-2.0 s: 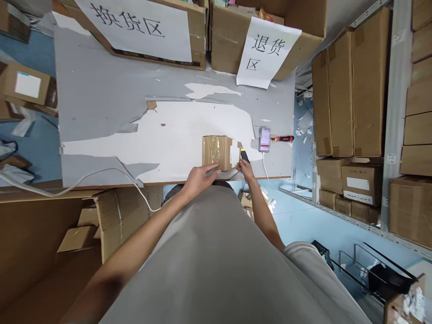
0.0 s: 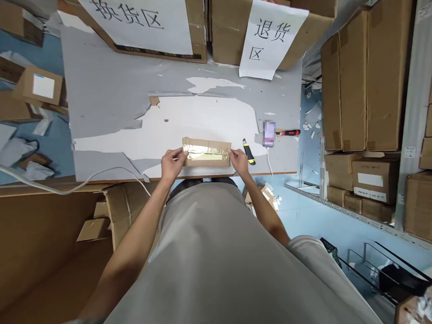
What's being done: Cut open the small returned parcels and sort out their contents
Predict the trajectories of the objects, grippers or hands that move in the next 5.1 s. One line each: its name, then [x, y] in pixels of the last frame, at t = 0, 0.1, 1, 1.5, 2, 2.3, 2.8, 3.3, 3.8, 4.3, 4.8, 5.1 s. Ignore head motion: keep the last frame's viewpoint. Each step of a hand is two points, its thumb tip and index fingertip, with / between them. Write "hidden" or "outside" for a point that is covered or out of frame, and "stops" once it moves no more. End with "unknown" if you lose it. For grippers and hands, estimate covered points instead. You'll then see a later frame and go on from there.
small taped cardboard box: [207, 152] [206, 154] [208, 154] [206, 154] [207, 152] [208, 153] [206, 151] [196, 153] [212, 155] stops
yellow and black utility knife: [248, 152] [248, 152] [245, 141] [201, 156] [194, 154] [231, 156] [238, 154] [229, 155] [230, 148] [226, 150] [202, 162] [199, 162]
left hand: [187, 151]/[184, 150] [188, 153]/[184, 151] [188, 158]/[189, 151] [191, 156]/[191, 151] [192, 154]/[191, 150] [188, 155]/[189, 149] [187, 152]/[186, 149] [170, 154]/[169, 149] [199, 158]/[195, 155] [196, 145]/[194, 144] stops
right hand: [227, 149]/[226, 152] [227, 149]/[226, 154] [239, 142]/[239, 139] [200, 158]/[198, 154] [201, 155]/[198, 153] [236, 156]/[233, 156] [237, 156]/[235, 154] [228, 147]/[223, 149] [230, 150]/[227, 144] [224, 154]/[226, 142] [201, 165]/[202, 155] [199, 166]/[202, 156]

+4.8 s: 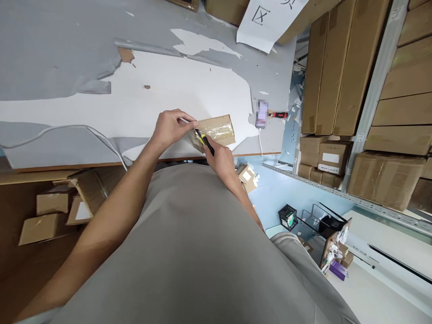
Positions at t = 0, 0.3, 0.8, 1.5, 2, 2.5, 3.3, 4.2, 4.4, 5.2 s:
small taped cardboard box: [213, 132] [214, 132] [214, 136] [212, 134] [213, 131] [210, 131] [193, 137] [213, 134] stops
yellow and black utility knife: [206, 142] [203, 142] [203, 147] [222, 151] [237, 140] [232, 132] hidden [239, 129] [217, 136] [204, 134]
left hand: [198, 123]/[196, 123] [198, 124]/[197, 123] [197, 127]/[198, 126] [193, 124]/[194, 118] [226, 137]/[230, 131] [225, 138]/[229, 127] [189, 148]/[185, 132] [196, 138]/[192, 128] stops
right hand: [206, 146]/[203, 134] [204, 146]/[204, 136] [210, 154]/[205, 150] [223, 155]/[221, 146] [239, 143]/[235, 134] [236, 143]/[232, 134] unknown

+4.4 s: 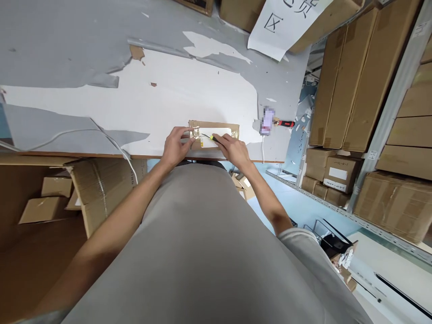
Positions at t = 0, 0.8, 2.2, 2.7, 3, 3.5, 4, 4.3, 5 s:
small taped cardboard box: [213, 136] [214, 136] [202, 136] [217, 137] [218, 138] [218, 140] [220, 145] [219, 143] [219, 138]
yellow and black utility knife: [217, 140] [203, 136] [235, 144] [234, 139] [234, 140] [207, 147] [203, 156] [203, 160] [244, 153]
left hand: [194, 139]/[194, 130] [193, 139]/[193, 130] [172, 137]/[171, 128] unknown
right hand: [219, 142]/[214, 134] [212, 139]/[208, 138] [234, 136]/[227, 134] [236, 142]/[231, 133] [235, 144]/[234, 133] [206, 151]/[209, 141] [208, 161]/[206, 157] [208, 166]/[205, 164] [242, 155]/[240, 145]

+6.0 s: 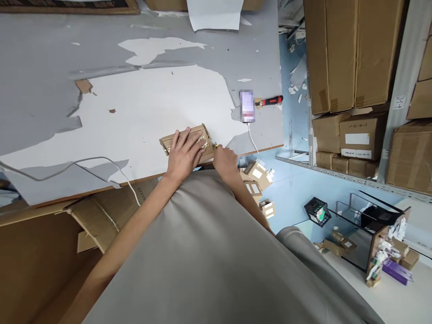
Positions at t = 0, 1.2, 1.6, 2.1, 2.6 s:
small taped cardboard box: [187, 147] [163, 150] [160, 147] [160, 145] [166, 142]
left hand: [203, 149]/[207, 141] [149, 174]/[144, 152] [137, 160]/[140, 151] [123, 156]/[139, 159] [152, 169]/[147, 164]

